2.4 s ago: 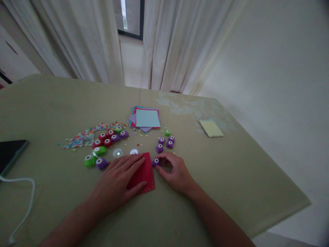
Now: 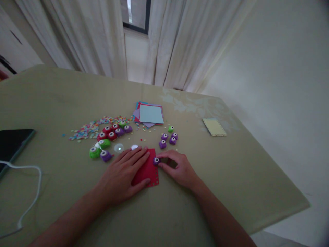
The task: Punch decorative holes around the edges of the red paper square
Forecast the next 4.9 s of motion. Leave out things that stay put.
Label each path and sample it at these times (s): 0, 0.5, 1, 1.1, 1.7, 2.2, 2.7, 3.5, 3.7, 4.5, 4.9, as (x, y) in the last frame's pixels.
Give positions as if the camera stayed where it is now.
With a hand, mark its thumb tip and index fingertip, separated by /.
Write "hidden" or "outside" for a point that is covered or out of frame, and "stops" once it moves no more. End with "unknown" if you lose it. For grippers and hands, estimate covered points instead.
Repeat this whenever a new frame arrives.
purple craft punch: (156, 161) (156, 162) (156, 162) (156, 162) (155, 163) (156, 161) (156, 161) (169, 149) (172, 147) (172, 142) (172, 142)
purple craft punch: (128, 128) (128, 128) (128, 128) (128, 128) (128, 128) (128, 128) (128, 128) (128, 128) (128, 128) (133, 134) (158, 157)
right hand: (158, 164)/(155, 158) (158, 165)/(155, 158) (158, 165)/(155, 158) (158, 164)/(155, 157) (151, 162)/(162, 160) (156, 161)/(162, 159) (155, 161)/(162, 159) (169, 146)/(175, 149) (172, 143)/(174, 147) (135, 133)/(132, 132) (160, 160)/(155, 154)

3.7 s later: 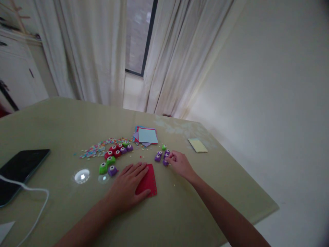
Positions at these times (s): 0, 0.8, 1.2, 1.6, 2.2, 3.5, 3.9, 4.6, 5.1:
purple craft punch: (166, 162) (167, 153) stops
purple craft punch: (130, 148) (134, 152) (155, 170) (156, 168) (156, 169) (154, 171) stops
right hand: (166, 158)/(168, 161) (135, 151)/(133, 150) (157, 172)/(153, 167) (156, 171)/(155, 166) (156, 172)/(155, 165) (156, 173)/(153, 168) stops

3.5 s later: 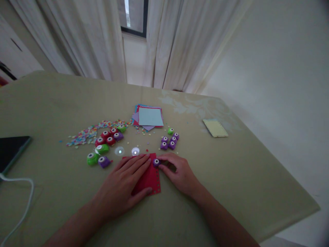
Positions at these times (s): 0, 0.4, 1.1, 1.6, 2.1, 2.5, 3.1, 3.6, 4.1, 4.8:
red paper square: (142, 175) (142, 175) (142, 175) (142, 174) (141, 175) (142, 173) (143, 173) (143, 173) (144, 180) (146, 187)
purple craft punch: (156, 163) (156, 163) (156, 164) (156, 163) (156, 164) (157, 163) (156, 164) (165, 152) (162, 142) (162, 142)
purple craft punch: (104, 162) (104, 162) (104, 162) (104, 162) (104, 162) (104, 162) (104, 162) (104, 162) (104, 162) (156, 154)
left hand: (150, 187)/(153, 159) (149, 186)/(153, 158) (149, 186)/(153, 159) (149, 186)/(153, 159) (149, 186)/(154, 159) (150, 186)/(154, 159) (150, 186)/(153, 159) (149, 186)/(152, 160) (154, 196)/(157, 168) (152, 198)/(158, 176)
right hand: (159, 165)/(154, 159) (159, 166)/(154, 159) (158, 166)/(154, 160) (158, 167)/(154, 160) (158, 167)/(154, 160) (182, 149)/(189, 168) (152, 147)/(159, 164) (162, 152)/(163, 152) (152, 147)/(151, 145) (154, 157)/(152, 153)

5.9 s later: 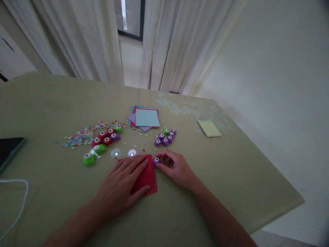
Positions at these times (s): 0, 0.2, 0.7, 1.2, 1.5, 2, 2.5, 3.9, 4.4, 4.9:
left hand: (148, 184)/(150, 159) (147, 186)/(151, 159) (148, 187)/(150, 159) (148, 187)/(151, 160) (148, 187)/(151, 160) (148, 187)/(151, 161) (148, 173)/(156, 164) (145, 166)/(156, 165) (145, 164)/(154, 167) (148, 169)/(155, 167)
right hand: (155, 164)/(154, 158) (155, 163)/(153, 158) (155, 164)/(152, 158) (154, 164)/(151, 159) (153, 165)/(151, 160) (153, 165)/(151, 159) (155, 166)/(153, 157) (160, 163)/(152, 162) (159, 165)/(151, 161) (157, 166)/(151, 165)

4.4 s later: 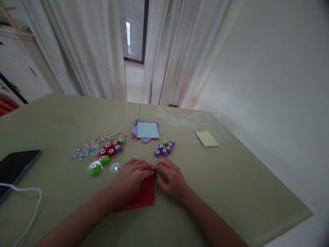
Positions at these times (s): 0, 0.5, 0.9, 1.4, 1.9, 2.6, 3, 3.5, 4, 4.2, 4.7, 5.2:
red paper square: (137, 189) (137, 189) (137, 188) (142, 191) (140, 194) (133, 204) (133, 205) (134, 200) (137, 198) stops
purple craft punch: (154, 170) (153, 170) (157, 169) (168, 157) stops
green craft punch: (104, 160) (104, 160) (104, 160) (104, 160) (104, 160) (159, 168) (156, 174) (155, 173) (156, 171) (158, 169) stops
left hand: (145, 174)/(154, 176) (148, 179)/(155, 177) (142, 179)/(151, 170) (131, 199)/(150, 182) (142, 199)/(148, 185) (136, 210)/(144, 185) (134, 206)/(144, 180) (137, 200)/(145, 178) (141, 197)/(147, 177) stops
right hand: (158, 174)/(151, 170) (156, 175)/(151, 174) (156, 173)/(155, 169) (169, 161)/(165, 153) (108, 165)/(104, 161) (158, 172)/(155, 164) (155, 179)/(156, 171) (154, 177)/(156, 169) (154, 176)/(157, 168) (156, 174)/(158, 167) stops

